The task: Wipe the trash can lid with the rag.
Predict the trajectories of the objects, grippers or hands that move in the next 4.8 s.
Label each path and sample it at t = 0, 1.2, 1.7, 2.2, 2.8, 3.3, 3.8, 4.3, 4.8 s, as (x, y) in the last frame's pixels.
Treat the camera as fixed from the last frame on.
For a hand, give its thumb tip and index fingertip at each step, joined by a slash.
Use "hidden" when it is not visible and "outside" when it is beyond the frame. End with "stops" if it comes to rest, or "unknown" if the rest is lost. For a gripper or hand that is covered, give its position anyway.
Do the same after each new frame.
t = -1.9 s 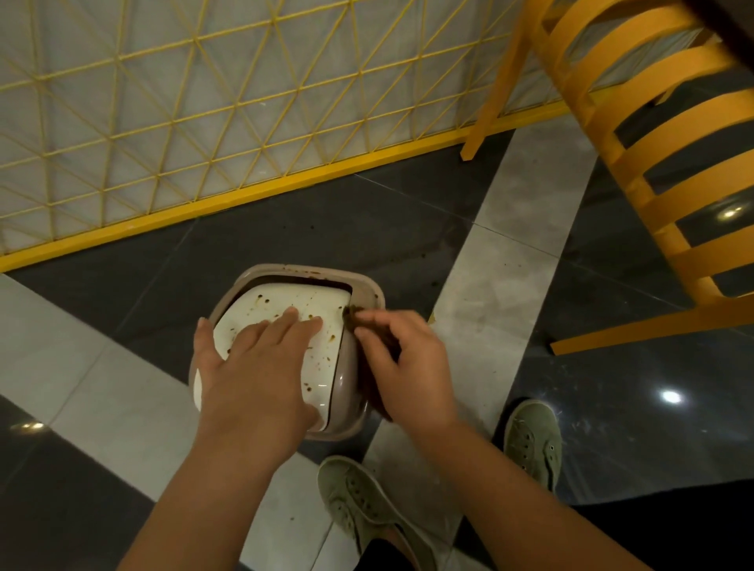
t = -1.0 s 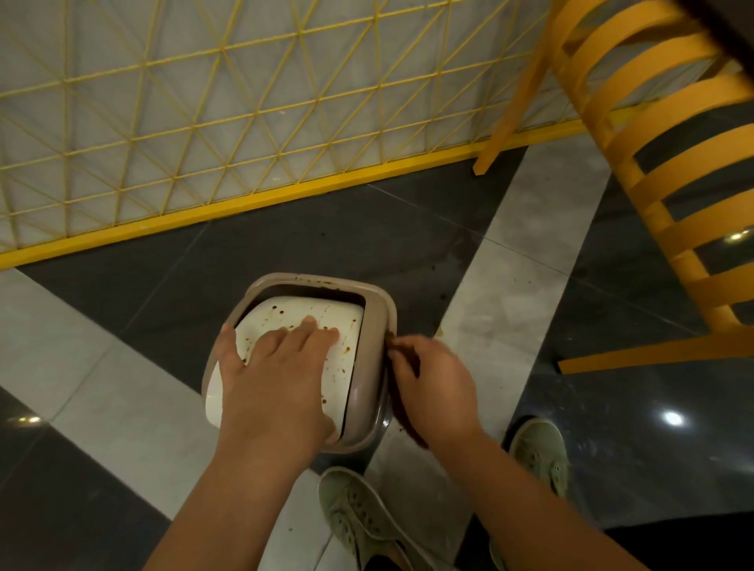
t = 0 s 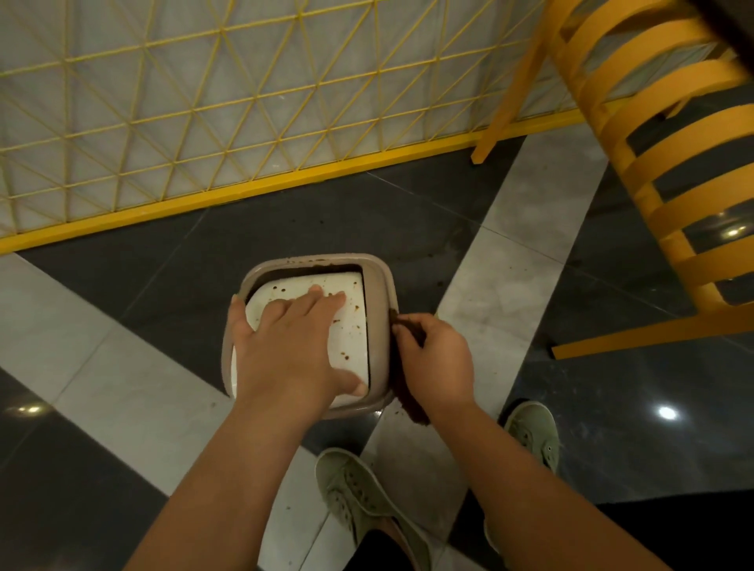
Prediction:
small beige trash can with white swing lid: (311, 336) (317, 329) (343, 304) (362, 298) (362, 294) (351, 303) stops
dark brown rag: (404, 371) (406, 314) (407, 391) (449, 365) (407, 371) (418, 405) (429, 332) (426, 343) (429, 335)
left hand: (366, 366)/(342, 274) (373, 355)/(348, 271) (326, 347)/(312, 258) (370, 325)/(317, 253) (359, 329)/(315, 252) (325, 331)/(291, 246) (340, 353)/(287, 255) stops
right hand: (398, 324)/(393, 318) (390, 267)/(390, 261) (409, 341)/(403, 349) (465, 329)/(468, 317) (412, 335)/(414, 318) (419, 370)/(418, 359) (426, 299)/(425, 290) stops

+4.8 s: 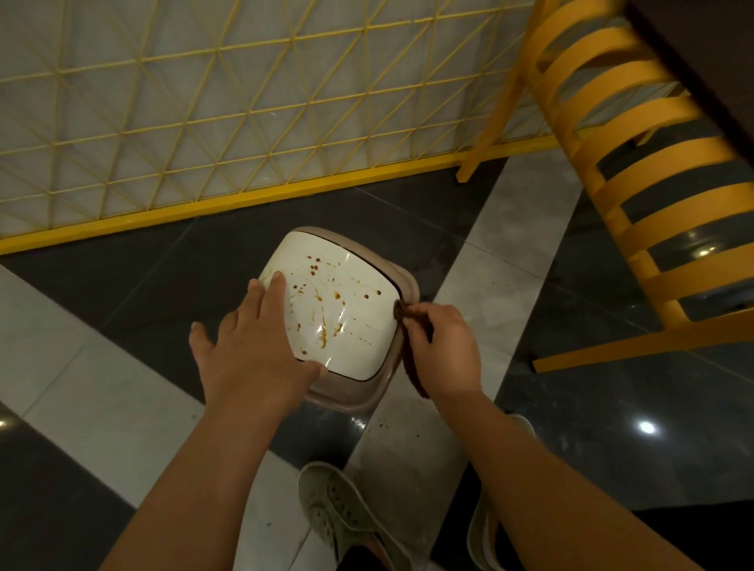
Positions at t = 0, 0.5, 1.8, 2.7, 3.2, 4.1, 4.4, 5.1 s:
dark brown rag: (412, 347) (415, 343) (427, 389) (373, 404) (370, 407) (343, 395) (359, 356) (365, 366)
left hand: (324, 358)/(275, 263) (327, 360)/(280, 262) (304, 362)/(241, 265) (295, 341)/(251, 269) (276, 311)/(250, 267) (290, 320)/(258, 265) stops
right hand: (406, 316)/(407, 308) (412, 318)/(409, 310) (435, 357)/(438, 339) (369, 365)/(368, 352) (363, 371)/(363, 357) (337, 379)/(331, 362) (358, 331)/(353, 315) (377, 359)/(378, 333)

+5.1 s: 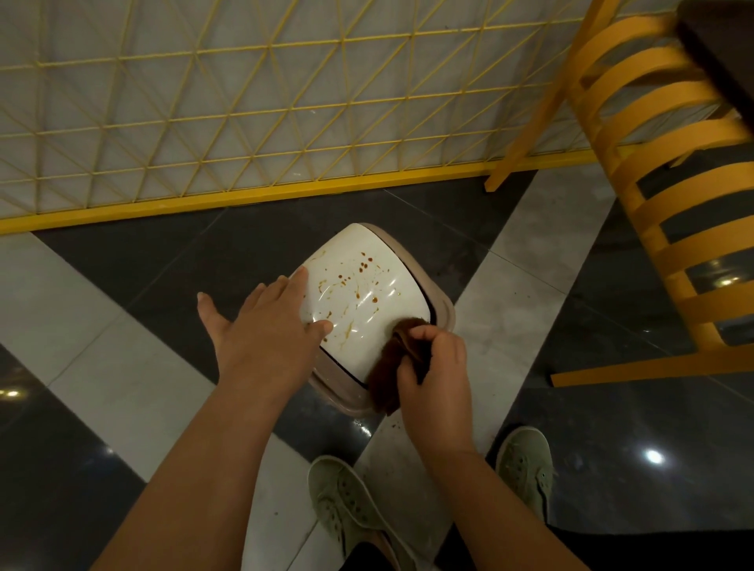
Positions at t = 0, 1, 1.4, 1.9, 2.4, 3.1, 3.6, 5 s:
small beige trash can with white swing lid: (369, 317) (368, 315) (368, 315) (368, 315) (368, 316) (372, 312) (370, 310) (304, 331)
dark brown rag: (394, 363) (394, 338) (364, 342) (395, 330) (412, 318) (358, 299) (393, 242) (421, 361)
left hand: (325, 310)/(297, 254) (321, 310)/(296, 255) (318, 308)/(298, 255) (304, 306)/(294, 257) (306, 305)/(295, 258) (292, 308)/(298, 256) (342, 308)/(302, 255) (274, 314)/(220, 241)
right hand: (405, 357)/(410, 330) (397, 358)/(388, 321) (373, 379)/(360, 347) (399, 369)/(387, 328) (410, 344)/(405, 301) (357, 357)/(345, 302) (405, 258)/(384, 213) (430, 339)/(393, 323)

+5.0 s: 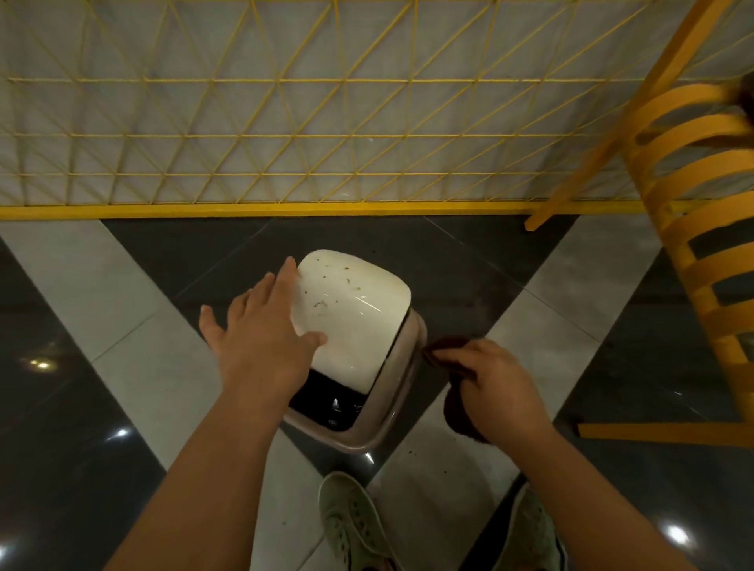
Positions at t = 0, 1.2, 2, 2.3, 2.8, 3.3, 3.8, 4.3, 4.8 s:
small beige trash can with white swing lid: (349, 344) (341, 364) (350, 366) (385, 369) (381, 353) (378, 351) (368, 350) stops
dark brown rag: (456, 390) (423, 361) (439, 403) (464, 376) (466, 342) (454, 314) (436, 299) (415, 274) (422, 274)
left hand: (323, 324)/(286, 251) (372, 380)/(333, 275) (394, 382)/(331, 297) (435, 387)/(383, 305) (436, 389)/(390, 290) (442, 389)/(366, 291) (439, 379)/(338, 297) (441, 378)/(337, 297) (439, 372)/(339, 297)
right hand: (466, 369)/(431, 348) (427, 365)/(413, 333) (439, 389)/(431, 357) (473, 407)/(451, 365) (466, 352)/(463, 311) (459, 354)/(440, 313) (445, 343)/(424, 301) (438, 304)/(403, 278) (439, 299)/(410, 269)

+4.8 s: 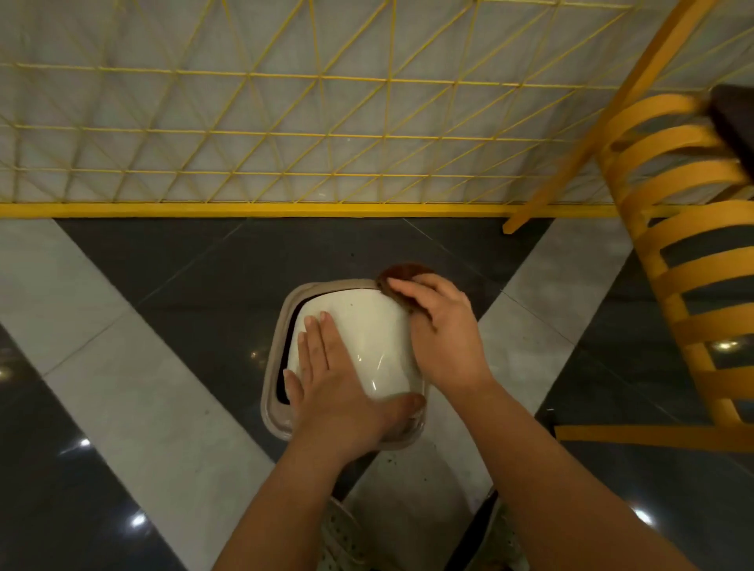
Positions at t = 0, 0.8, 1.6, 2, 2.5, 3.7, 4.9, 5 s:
small beige trash can with white swing lid: (348, 363) (350, 362) (357, 355) (353, 356) (375, 368) (388, 413) (392, 407) (394, 407)
dark brown rag: (402, 284) (398, 381) (423, 437) (426, 414) (391, 261) (372, 370) (390, 383) (367, 357)
left hand: (419, 386)/(314, 309) (361, 340)/(320, 307) (387, 340)/(321, 296) (387, 339)/(320, 295) (397, 392)/(297, 314) (303, 368)/(293, 343) (325, 384)/(290, 360) (323, 382)/(292, 360)
right hand: (418, 309)/(389, 279) (397, 421)/(375, 390) (427, 398)/(422, 373) (431, 383)/(423, 360) (400, 275)/(376, 261) (383, 388)/(358, 372) (402, 414)/(385, 388) (383, 389)/(365, 355)

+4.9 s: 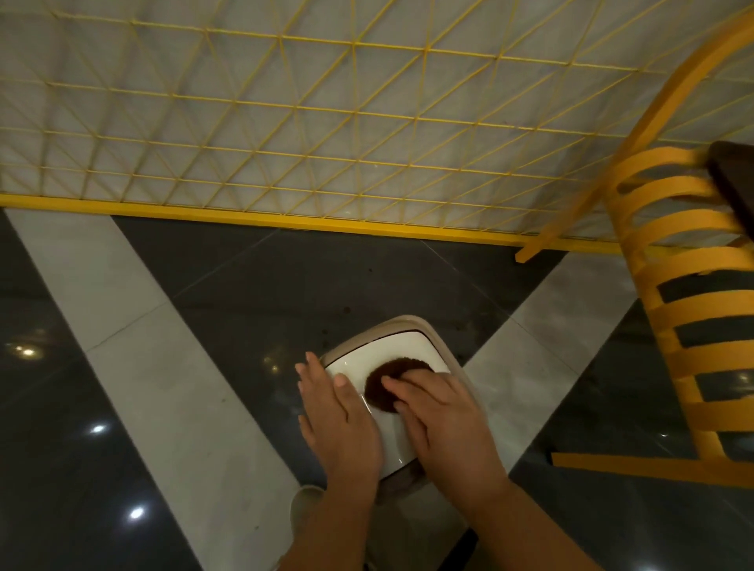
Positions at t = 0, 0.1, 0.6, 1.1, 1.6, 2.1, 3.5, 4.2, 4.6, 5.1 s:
small beige trash can with white swing lid: (392, 404) (394, 404) (394, 403) (392, 402) (398, 406) (396, 402) (392, 400) (391, 378) stops
dark brown rag: (392, 381) (374, 357) (381, 382) (450, 404) (426, 403) (437, 402) (411, 350) (414, 453) (469, 406) (403, 406)
left hand: (335, 375)/(307, 353) (334, 374)/(308, 353) (332, 376)/(307, 352) (339, 370)/(305, 358) (383, 386)/(348, 345) (379, 384)/(346, 349) (378, 384)/(353, 350) (385, 352)/(346, 305) (383, 358)/(347, 311) (375, 358)/(348, 315)
right hand: (400, 409)/(387, 386) (386, 386)/(372, 355) (388, 409)/(374, 386) (451, 433)/(439, 399) (431, 426)/(416, 396) (441, 421)/(428, 394) (419, 357)/(410, 336) (416, 439)/(405, 412) (490, 379)/(493, 353) (392, 419)/(400, 387)

